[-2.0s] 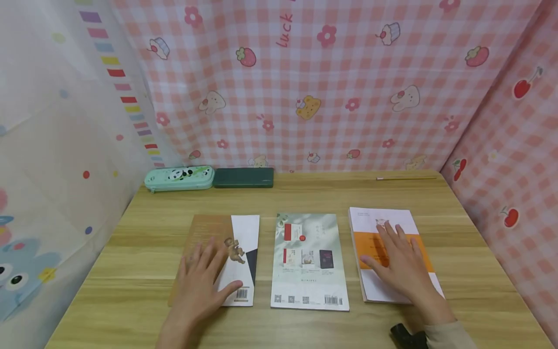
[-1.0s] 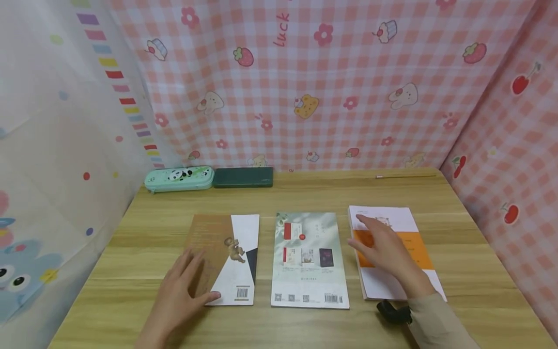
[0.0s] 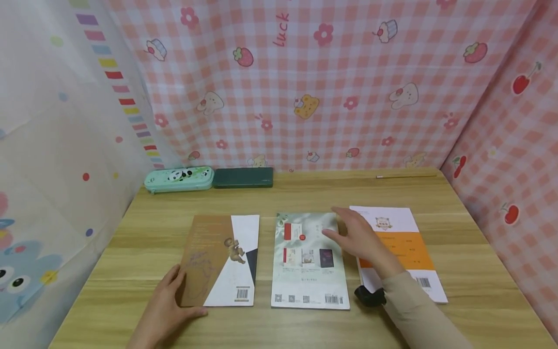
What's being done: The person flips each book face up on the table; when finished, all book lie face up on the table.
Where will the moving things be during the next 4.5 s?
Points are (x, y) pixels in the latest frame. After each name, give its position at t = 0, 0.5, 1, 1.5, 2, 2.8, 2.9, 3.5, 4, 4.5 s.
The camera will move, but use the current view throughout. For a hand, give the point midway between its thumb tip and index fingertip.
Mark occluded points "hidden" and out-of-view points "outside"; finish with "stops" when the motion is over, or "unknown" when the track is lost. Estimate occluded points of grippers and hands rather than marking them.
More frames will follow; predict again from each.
brown and white Da Vinci book: (219, 259) (219, 259) (219, 259) (219, 259) (219, 259) (219, 259) (219, 259) (219, 258) (217, 253) (216, 246)
left hand: (199, 283) (194, 286) (192, 286) (194, 285) (195, 283) (193, 284) (193, 284) (193, 283) (188, 281) (183, 275)
right hand: (324, 218) (310, 216) (297, 215) (285, 214) (273, 217) (257, 219) (256, 219) (256, 217) (257, 212) (257, 199)

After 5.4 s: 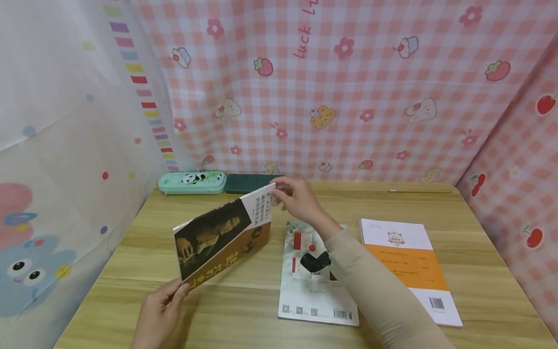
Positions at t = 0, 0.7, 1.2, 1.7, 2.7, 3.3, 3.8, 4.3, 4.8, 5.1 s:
brown and white Da Vinci book: (226, 237) (224, 243) (228, 254) (231, 261) (230, 261) (229, 261) (224, 262) (223, 265) stops
left hand: (192, 277) (186, 274) (189, 276) (189, 266) (194, 242) (195, 244) (183, 255) (186, 280) (192, 287) (194, 287)
right hand: (269, 188) (263, 193) (254, 210) (253, 222) (265, 250) (267, 253) (269, 241) (268, 232) (270, 228) (266, 227)

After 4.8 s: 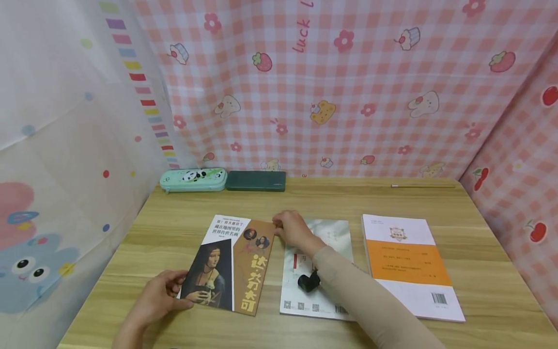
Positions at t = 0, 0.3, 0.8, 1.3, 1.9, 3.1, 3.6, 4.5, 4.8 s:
left hand: (194, 284) (196, 284) (198, 283) (206, 268) (244, 267) (283, 282) (289, 288) stops
right hand: (271, 225) (267, 224) (264, 226) (277, 217) (296, 216) (329, 217) (336, 222) (341, 216) (341, 218)

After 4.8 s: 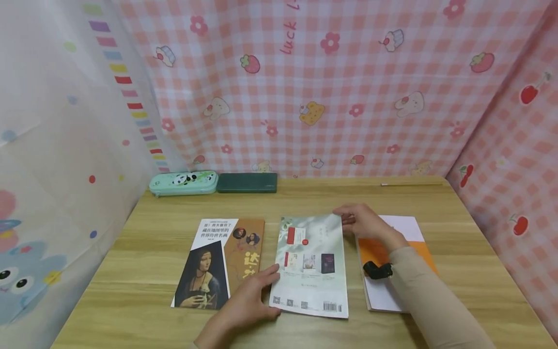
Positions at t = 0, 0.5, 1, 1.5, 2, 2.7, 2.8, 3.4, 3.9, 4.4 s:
white and pale green magazine: (310, 263) (304, 254) (306, 238) (303, 226) (299, 231) (295, 246) (295, 248) (295, 248) (295, 249) (291, 243)
left hand: (280, 287) (278, 283) (269, 265) (265, 260) (261, 256) (264, 270) (261, 268) (255, 242) (258, 233) (254, 245)
right hand: (333, 218) (334, 216) (339, 197) (340, 190) (331, 191) (317, 208) (317, 210) (329, 235) (332, 244) (334, 230)

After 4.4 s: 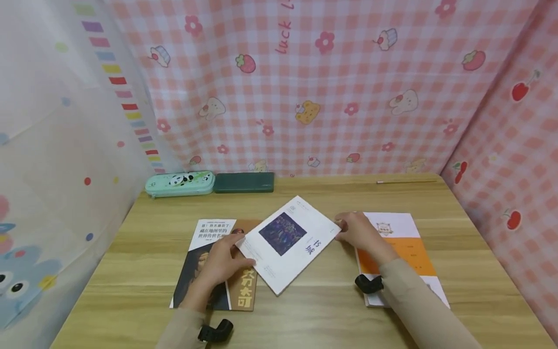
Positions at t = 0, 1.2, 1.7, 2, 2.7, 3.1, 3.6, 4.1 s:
white and pale green magazine: (289, 242) (302, 249) (305, 252) stops
left hand: (251, 244) (275, 267) (278, 278) (278, 279) (280, 259) (291, 256) (309, 257) (326, 261)
right hand: (331, 228) (320, 218) (321, 221) (321, 223) (329, 211) (337, 208) (346, 208) (357, 204)

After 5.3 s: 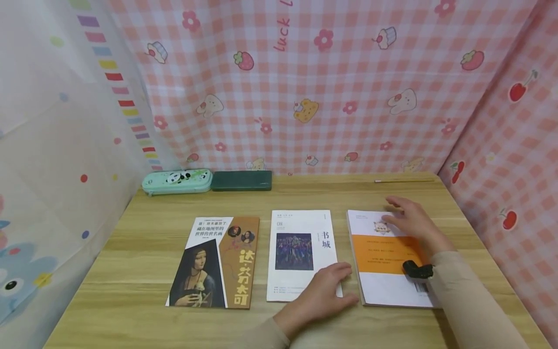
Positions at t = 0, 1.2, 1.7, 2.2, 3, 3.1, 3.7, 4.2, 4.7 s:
thick white book with orange band: (391, 257) (391, 257) (393, 257) (397, 258) (396, 233) (397, 231) (389, 222) (389, 225) (382, 240)
left hand: (351, 277) (362, 290) (360, 289) (361, 289) (352, 264) (352, 262) (344, 246) (344, 248) (341, 255)
right hand: (377, 206) (394, 215) (405, 216) (410, 220) (417, 201) (418, 199) (423, 191) (419, 187) (401, 196)

